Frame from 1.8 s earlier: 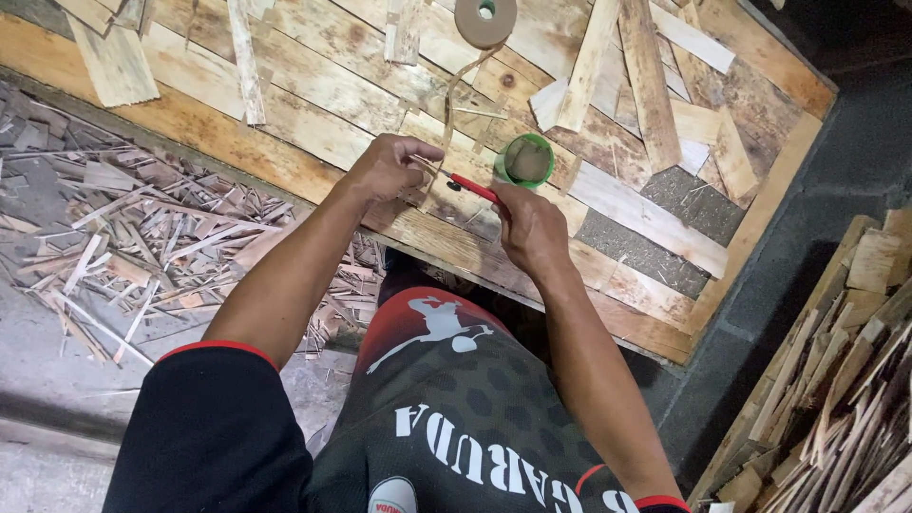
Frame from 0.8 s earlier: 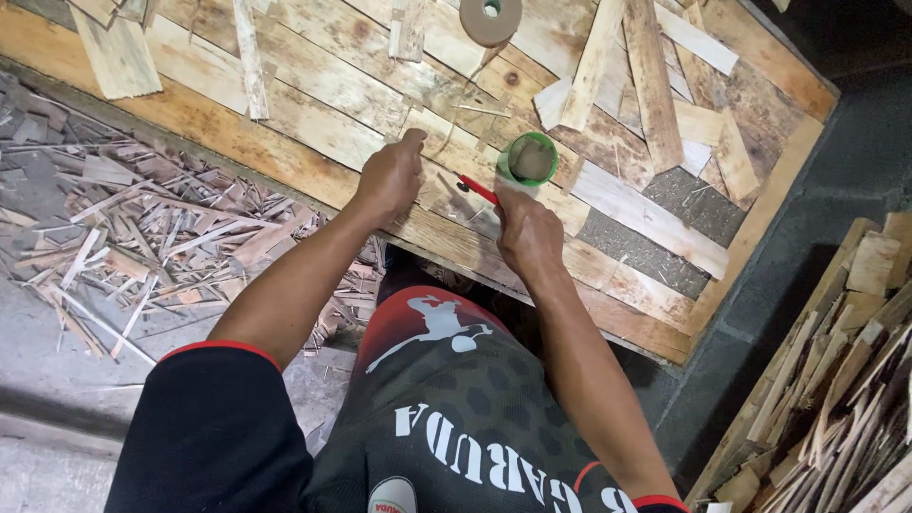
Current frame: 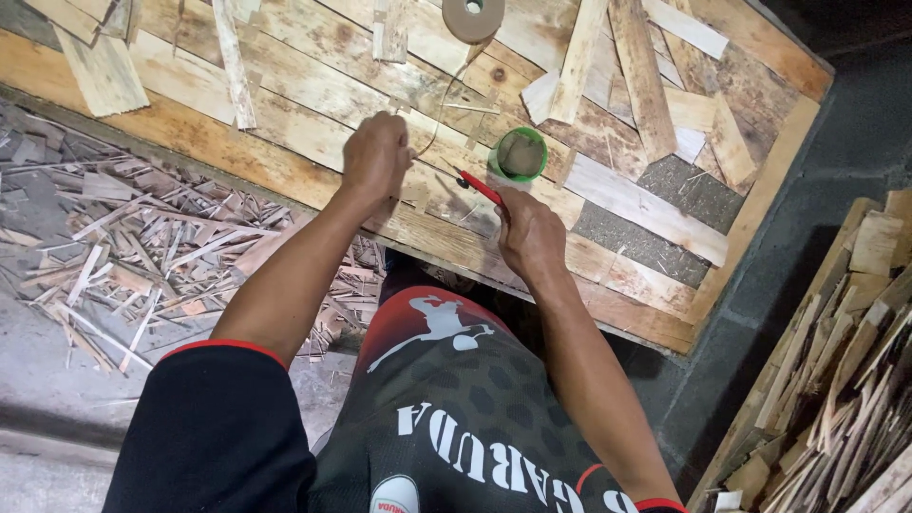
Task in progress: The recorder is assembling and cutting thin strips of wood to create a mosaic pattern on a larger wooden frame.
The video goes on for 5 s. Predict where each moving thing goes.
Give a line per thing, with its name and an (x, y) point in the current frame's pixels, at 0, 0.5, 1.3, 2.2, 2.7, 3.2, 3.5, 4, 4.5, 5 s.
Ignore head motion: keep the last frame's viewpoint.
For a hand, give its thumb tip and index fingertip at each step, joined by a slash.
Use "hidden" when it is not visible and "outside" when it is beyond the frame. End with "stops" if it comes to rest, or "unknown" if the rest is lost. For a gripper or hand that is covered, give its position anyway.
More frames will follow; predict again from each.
red utility knife: (482, 187) (486, 177) (468, 169) (457, 171) (571, 195) (534, 165) (543, 165) (539, 173) stops
brown paper tape trailing from its roll: (447, 88) (463, 92) (451, 88) (449, 82) (460, 109) stops
small piece of brown tape: hidden hidden hidden hidden (377, 145) (440, 213) (481, 211) (518, 202) (524, 179) (528, 183)
left hand: (412, 146)/(399, 150) (414, 154)/(420, 156) (417, 162)/(435, 136) (418, 156)/(436, 123) (378, 163)/(382, 142) (444, 203)/(442, 201) (480, 204)/(477, 200) (512, 198)/(511, 193) (519, 178)/(493, 145) (523, 169)/(489, 147)
right hand: (499, 208)/(499, 201) (505, 198)/(500, 184) (489, 187)/(483, 175) (475, 188)/(473, 185) (557, 215)/(557, 212) (527, 190)/(538, 192) (538, 196)/(531, 196) (523, 201)/(520, 196) (535, 186)/(550, 177) (538, 191)/(551, 182)

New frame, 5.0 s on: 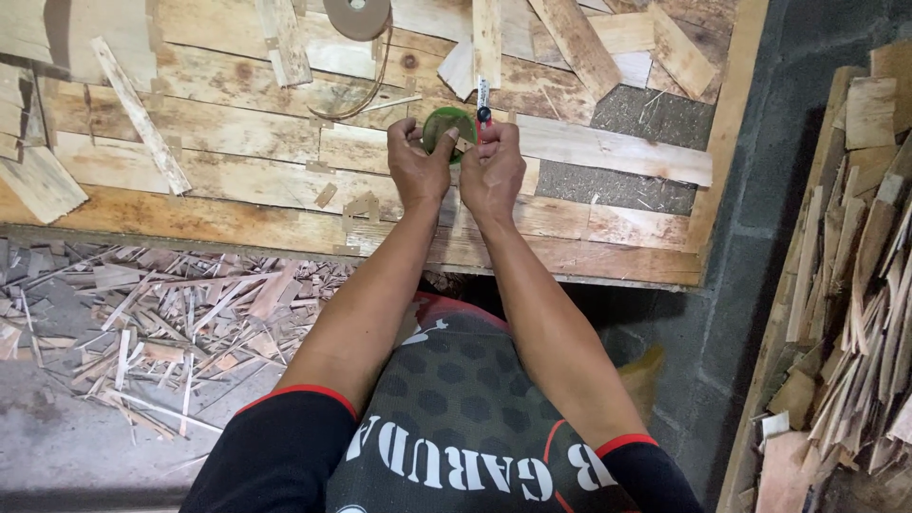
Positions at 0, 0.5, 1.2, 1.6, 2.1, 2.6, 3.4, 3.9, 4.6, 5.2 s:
small piece of brown tape: (463, 144) (454, 138) (442, 132) (446, 139) (487, 179) (666, 233) (728, 287) (735, 286) (733, 280) (720, 274)
left hand: (455, 131)/(414, 120) (444, 135)/(426, 108) (430, 131)/(408, 99) (422, 134)/(407, 116) (446, 172)/(421, 157) (557, 229)/(548, 213) (628, 299)/(644, 278) (636, 310)/(646, 276) stops
right hand: (474, 148)/(484, 134) (470, 142)/(483, 130) (455, 176)/(440, 129) (455, 176)/(457, 129) (474, 170)/(473, 161) (612, 216)/(612, 216) (667, 275)/(668, 274) (664, 268)/(667, 265) (657, 264)/(668, 262) (645, 263)/(667, 259)

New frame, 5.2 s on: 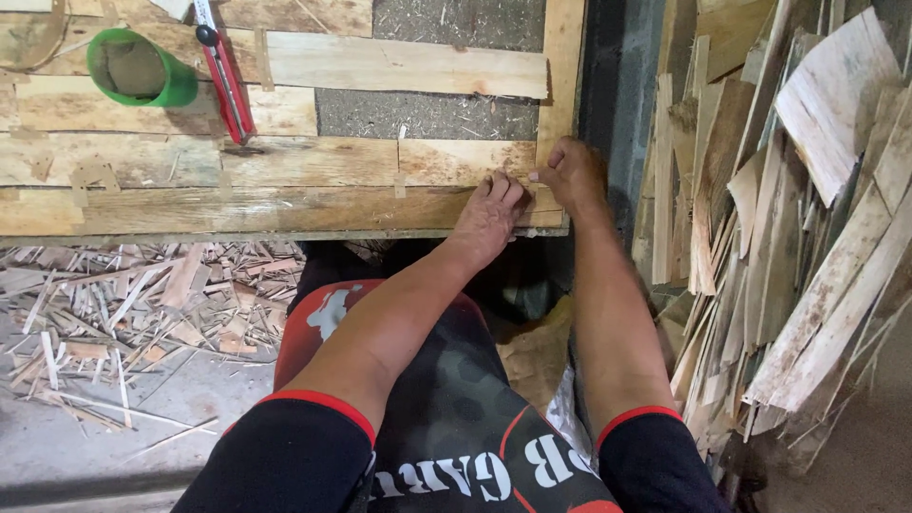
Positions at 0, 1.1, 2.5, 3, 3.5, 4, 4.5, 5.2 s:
small piece of brown tape: (529, 178) (523, 181) (506, 154) stops
left hand: (513, 236)/(523, 195) (509, 234)/(519, 190) (492, 231)/(504, 171) (393, 127)/(355, 60) (392, 122)/(346, 60) (396, 130)/(349, 62) (252, 160)/(243, 150) (62, 171)/(46, 168)
right hand: (530, 177)/(556, 168) (529, 180)/(553, 158) (539, 178)/(554, 161) (535, 120)/(535, 72) (539, 129)/(529, 74) (543, 114)/(538, 68) (516, 95)/(526, 37) (286, 138)/(268, 108)

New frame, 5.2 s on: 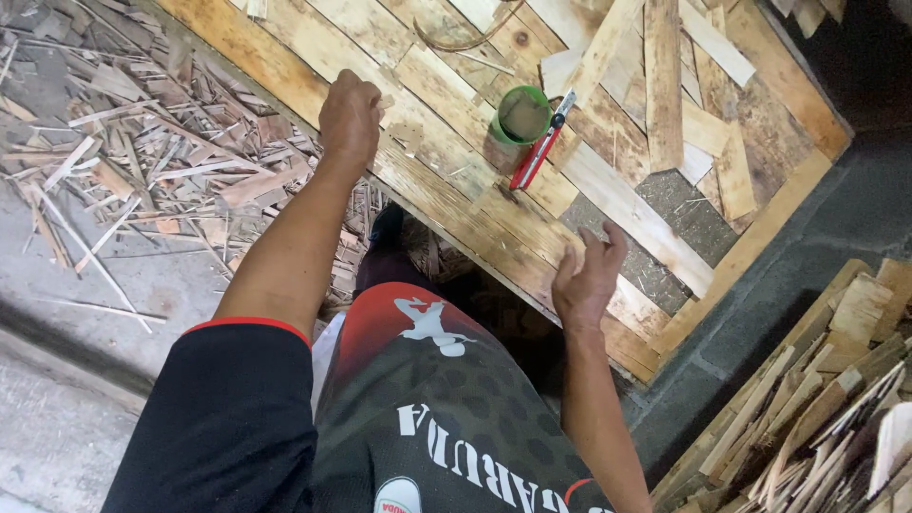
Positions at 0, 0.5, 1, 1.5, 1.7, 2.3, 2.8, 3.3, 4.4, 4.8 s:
small piece of brown tape: (385, 103) (428, 110) (522, 140) (530, 143) (529, 147) (541, 161) (539, 157) (539, 156) (533, 150) (520, 136)
left hand: (376, 113)/(375, 106) (419, 112)/(427, 114) (511, 132)/(517, 110) (530, 141)/(505, 105) (528, 143)/(501, 113) (531, 141)/(507, 113) (529, 144)/(523, 104) (527, 146)/(523, 110) (517, 136)/(521, 105) (514, 131)/(512, 92)
right hand: (571, 248)/(581, 227) (503, 184)/(503, 164) (528, 151)/(526, 148) (540, 147)/(560, 144) (537, 153)/(556, 147) (554, 173)/(568, 167) (546, 163)/(564, 157) (549, 162)/(564, 154) (547, 161)/(567, 147) (520, 179)/(526, 134)

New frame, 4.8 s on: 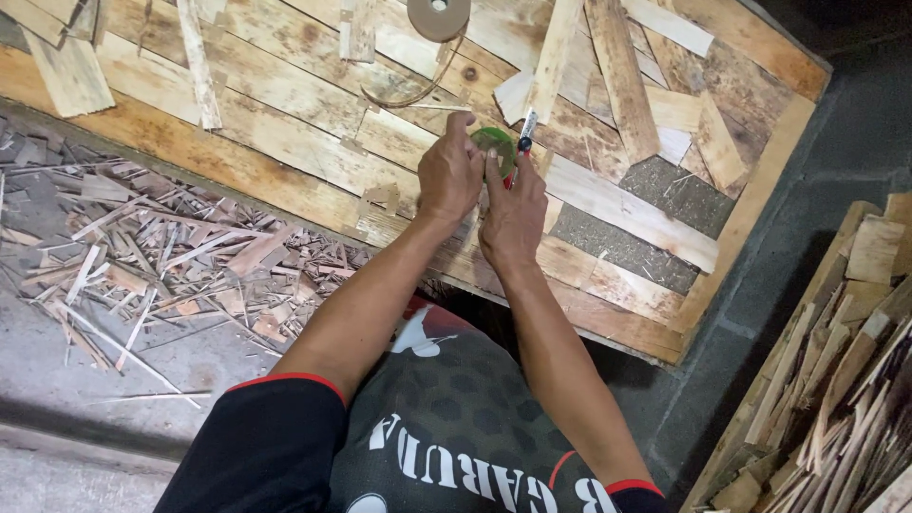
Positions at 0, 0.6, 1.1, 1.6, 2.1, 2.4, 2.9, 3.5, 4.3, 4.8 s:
small piece of brown tape: (486, 155) (492, 162) (534, 203) (669, 283) (690, 325) (703, 310) (698, 274) (695, 273) (685, 271) (686, 268)
left hand: (479, 150)/(468, 116) (474, 151)/(465, 120) (519, 201)/(500, 170) (612, 292)/(612, 267) (658, 315)/(688, 287) (663, 316)/(681, 280) (664, 316)/(666, 282) (674, 317)/(683, 274) (657, 309)/(674, 279) (659, 309)/(676, 277)
right hand: (496, 196)/(491, 153) (499, 201)/(504, 159) (536, 202)/(533, 200) (663, 283)/(663, 282) (687, 320)/(687, 321) (699, 301)/(698, 302) (688, 271)/(691, 272) (686, 269)/(692, 270) (675, 264)/(698, 274) (676, 262)/(696, 272)

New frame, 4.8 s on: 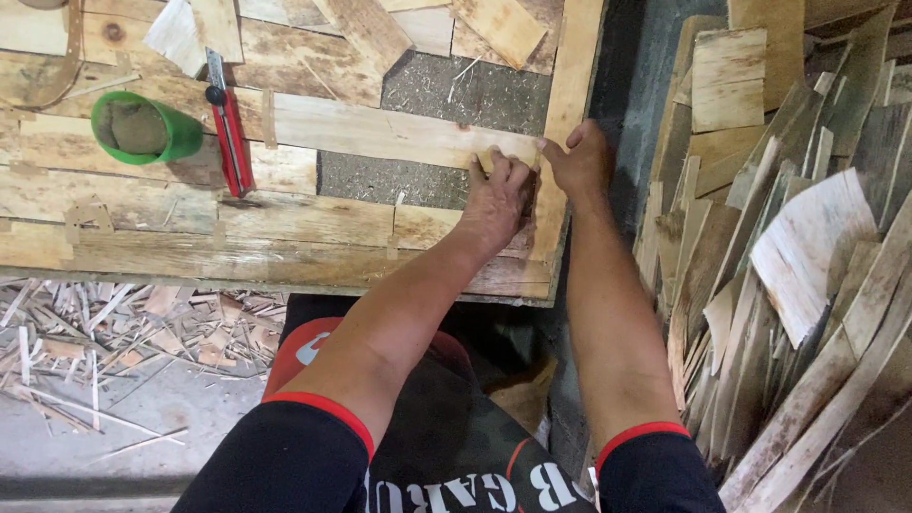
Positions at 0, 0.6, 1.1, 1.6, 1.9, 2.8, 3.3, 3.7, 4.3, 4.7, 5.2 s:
small piece of brown tape: (540, 151) (542, 162) (536, 159) (536, 160) (548, 161) (536, 164) (536, 164) (540, 162) (529, 166) (523, 165) (522, 165)
left hand: (519, 218)/(527, 169) (528, 243)/(519, 172) (521, 241)/(515, 173) (514, 243)/(516, 172) (511, 241)/(516, 174) (376, 188)/(326, 124) (387, 201)/(352, 136) (478, 238)/(480, 175) stops
right hand: (540, 145)/(572, 148) (533, 171)/(569, 144) (535, 163)/(574, 146) (534, 167)/(573, 153) (543, 176)/(575, 156) (520, 231)/(538, 218) (566, 197)/(573, 183) (541, 170)/(568, 171) (538, 152)/(561, 170) (530, 144)/(558, 175) (519, 173)/(560, 166)

